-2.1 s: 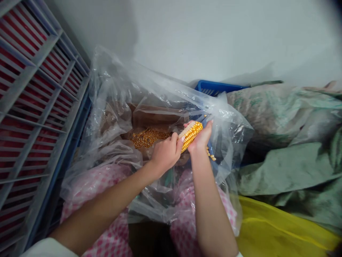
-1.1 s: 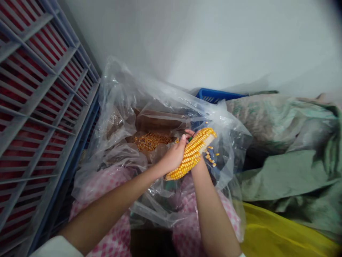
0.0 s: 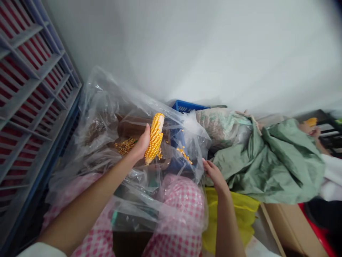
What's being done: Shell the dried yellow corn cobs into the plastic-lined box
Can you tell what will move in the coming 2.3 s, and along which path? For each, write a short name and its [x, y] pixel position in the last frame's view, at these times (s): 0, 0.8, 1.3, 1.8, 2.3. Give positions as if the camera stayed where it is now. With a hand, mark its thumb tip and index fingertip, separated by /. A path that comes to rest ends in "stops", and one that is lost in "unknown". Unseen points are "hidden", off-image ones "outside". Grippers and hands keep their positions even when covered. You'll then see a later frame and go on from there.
dried yellow corn cob: [155, 138] [148, 132] [144, 129] [146, 131] [150, 132]
clear plastic liner: hidden [130, 152] [132, 154] [138, 154] [138, 154]
left hand: [149, 125]/[162, 135] [141, 118]/[155, 126] [135, 116]/[151, 124] [138, 118]/[153, 126] [144, 119]/[157, 128]

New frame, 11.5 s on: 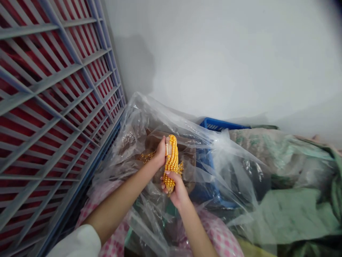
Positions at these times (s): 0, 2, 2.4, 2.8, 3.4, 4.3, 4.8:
dried yellow corn cob: [171, 163] [174, 164] [178, 161] [172, 163] [172, 165] [175, 161] [175, 162]
left hand: [166, 135]/[175, 140] [163, 131]/[169, 141] [166, 130]/[173, 138] [164, 132]/[170, 145] [165, 135]/[170, 146] [170, 141]/[174, 152] [170, 141]/[175, 154]
right hand: [166, 172]/[166, 173] [167, 175]/[170, 172] [171, 171]/[175, 169] [165, 176]/[171, 172] [166, 177]/[169, 172] [167, 172]/[171, 167] [167, 172]/[171, 169]

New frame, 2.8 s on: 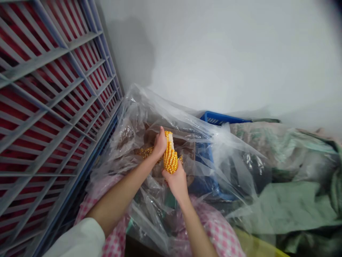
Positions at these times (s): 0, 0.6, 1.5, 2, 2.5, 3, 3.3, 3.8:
left hand: [162, 126]/[168, 139] [164, 129]/[168, 141] [169, 135]/[173, 147] [169, 136]/[174, 149] [168, 128]/[175, 139] [169, 133]/[172, 148] [169, 135]/[171, 149] [157, 130]/[171, 138]
right hand: [164, 170]/[170, 167] [164, 172]/[168, 167] [166, 167]/[170, 162] [166, 167]/[170, 163] [169, 165]/[174, 162] [167, 170]/[172, 166] stops

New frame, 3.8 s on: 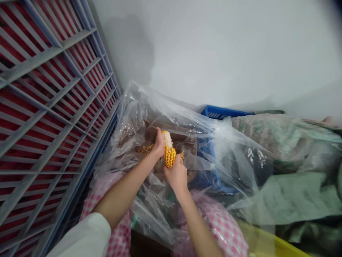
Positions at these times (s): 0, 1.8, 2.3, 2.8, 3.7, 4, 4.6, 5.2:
dried yellow corn cob: [169, 153] [172, 155] [171, 152] [170, 157] [175, 153] [171, 164] [165, 165] [170, 162]
left hand: [156, 126]/[170, 135] [169, 132]/[173, 140] [159, 129]/[173, 135] [158, 133]/[173, 140] [167, 147]/[179, 142] [164, 157]/[168, 151] [158, 167]/[159, 162] [159, 159]/[160, 155]
right hand: [167, 166]/[172, 161] [169, 167]/[174, 162] [171, 165]/[175, 162] [169, 169]/[173, 164] [172, 167]/[173, 157] [169, 175]/[170, 167] [171, 177]/[173, 165] [187, 158]/[180, 162]

